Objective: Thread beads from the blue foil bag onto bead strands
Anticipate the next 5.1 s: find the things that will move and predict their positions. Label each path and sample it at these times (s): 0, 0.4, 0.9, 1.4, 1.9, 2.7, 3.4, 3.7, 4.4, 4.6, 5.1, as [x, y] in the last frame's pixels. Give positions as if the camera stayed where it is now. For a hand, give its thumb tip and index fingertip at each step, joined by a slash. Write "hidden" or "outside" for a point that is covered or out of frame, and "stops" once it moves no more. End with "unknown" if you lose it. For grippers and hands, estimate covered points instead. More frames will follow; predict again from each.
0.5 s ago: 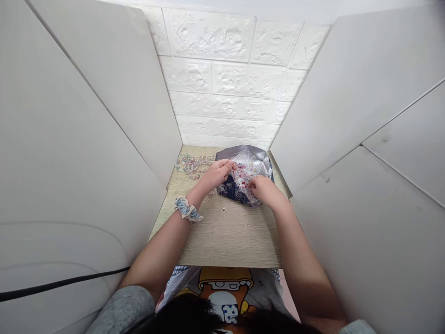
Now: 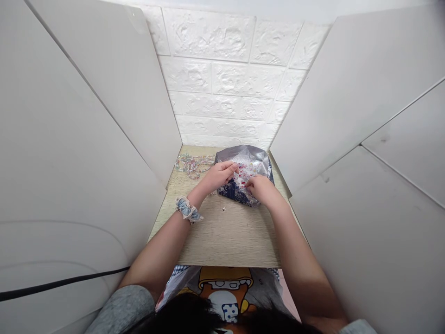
left hand: [240, 165]/[238, 175] [239, 165]/[238, 175] [237, 168]/[237, 175] [240, 172]/[236, 181] [239, 174]/[233, 182] [239, 173]/[231, 182] [242, 172]/[243, 178] [243, 173]/[242, 180] [239, 168]/[237, 175] stops
right hand: [250, 187]/[247, 189] [248, 187]/[246, 188] [246, 174]/[243, 177] [242, 169]/[241, 170] [241, 171]/[241, 170] [239, 172]/[240, 171] [242, 174]/[242, 175] [243, 174]/[243, 175] [253, 184]/[250, 187] [252, 185]/[250, 188] [253, 186]/[252, 191]

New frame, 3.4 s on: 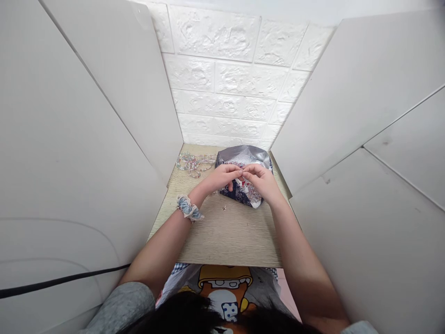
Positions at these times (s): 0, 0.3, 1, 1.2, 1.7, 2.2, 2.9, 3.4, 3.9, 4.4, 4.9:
right hand: [243, 173]/[243, 174] [245, 173]/[245, 175] [254, 184]/[251, 187] [253, 185]/[251, 188] [253, 186]/[252, 191] [248, 165]/[246, 169] stops

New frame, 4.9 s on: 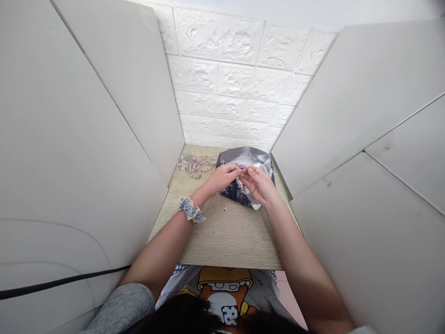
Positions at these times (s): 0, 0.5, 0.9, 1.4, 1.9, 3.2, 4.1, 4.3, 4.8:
left hand: [243, 171]/[242, 179] [243, 171]/[242, 180] [244, 171]/[239, 180] [245, 168]/[240, 180] [245, 172]/[241, 181] [224, 169]/[231, 170] [244, 164]/[249, 173] [247, 169]/[243, 178] [245, 173]/[241, 180]
right hand: [249, 168]/[250, 170] [247, 170]/[247, 171] [244, 172]/[245, 170] [243, 173]/[243, 174] [278, 162]/[277, 166] [262, 164]/[262, 166] [241, 175]/[240, 175] [247, 171]/[246, 171] [251, 173]/[249, 175]

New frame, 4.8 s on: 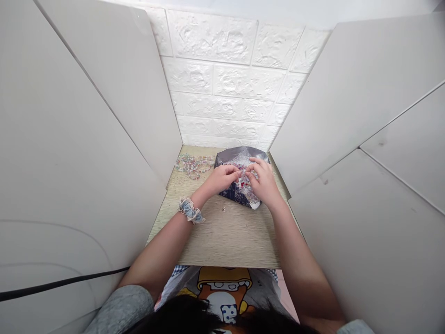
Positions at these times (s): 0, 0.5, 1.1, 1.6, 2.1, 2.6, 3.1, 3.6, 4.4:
right hand: [249, 173]/[246, 175] [252, 189]/[251, 192] [250, 189]/[247, 191] [249, 171]/[247, 172] [247, 173]/[248, 172] [246, 175]/[245, 174] stops

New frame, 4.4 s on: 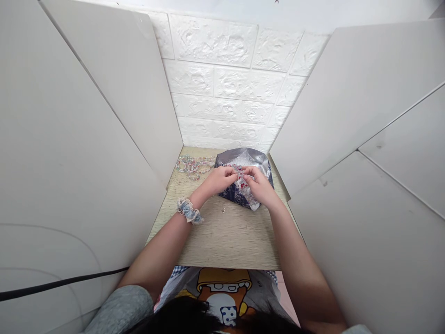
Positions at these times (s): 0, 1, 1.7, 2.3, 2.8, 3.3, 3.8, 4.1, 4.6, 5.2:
left hand: [237, 176]/[234, 182] [241, 175]/[238, 182] [244, 174]/[245, 184] [240, 168]/[238, 177] [235, 167]/[238, 173] [237, 171]/[238, 178] [242, 173]/[241, 179] stops
right hand: [245, 176]/[244, 176] [242, 177]/[241, 177] [243, 178]/[241, 176] [250, 193]/[246, 195] [250, 194]/[246, 196] [248, 189]/[246, 192] [246, 170]/[242, 170] stops

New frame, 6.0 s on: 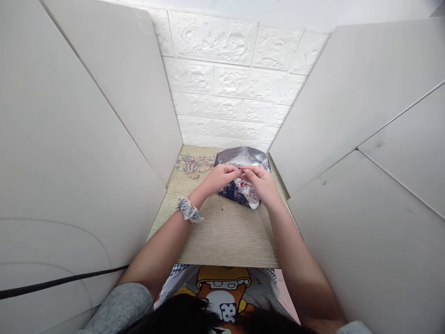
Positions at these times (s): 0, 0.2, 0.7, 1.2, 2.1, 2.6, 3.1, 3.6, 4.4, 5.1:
left hand: [241, 172]/[241, 180] [242, 172]/[241, 180] [241, 173]/[242, 180] [242, 173]/[242, 180] [244, 170]/[238, 180] [243, 170]/[235, 179] [237, 171]/[237, 175] [233, 169]/[233, 173] [231, 175]/[229, 181] [225, 175]/[224, 179]
right hand: [245, 170]/[241, 169] [246, 169]/[242, 169] [243, 171]/[239, 171] [243, 171]/[239, 171] [244, 174]/[239, 173] [245, 173]/[240, 175] [257, 166]/[252, 169] [285, 159]/[282, 160] [293, 158]/[279, 161] [292, 160]/[279, 161]

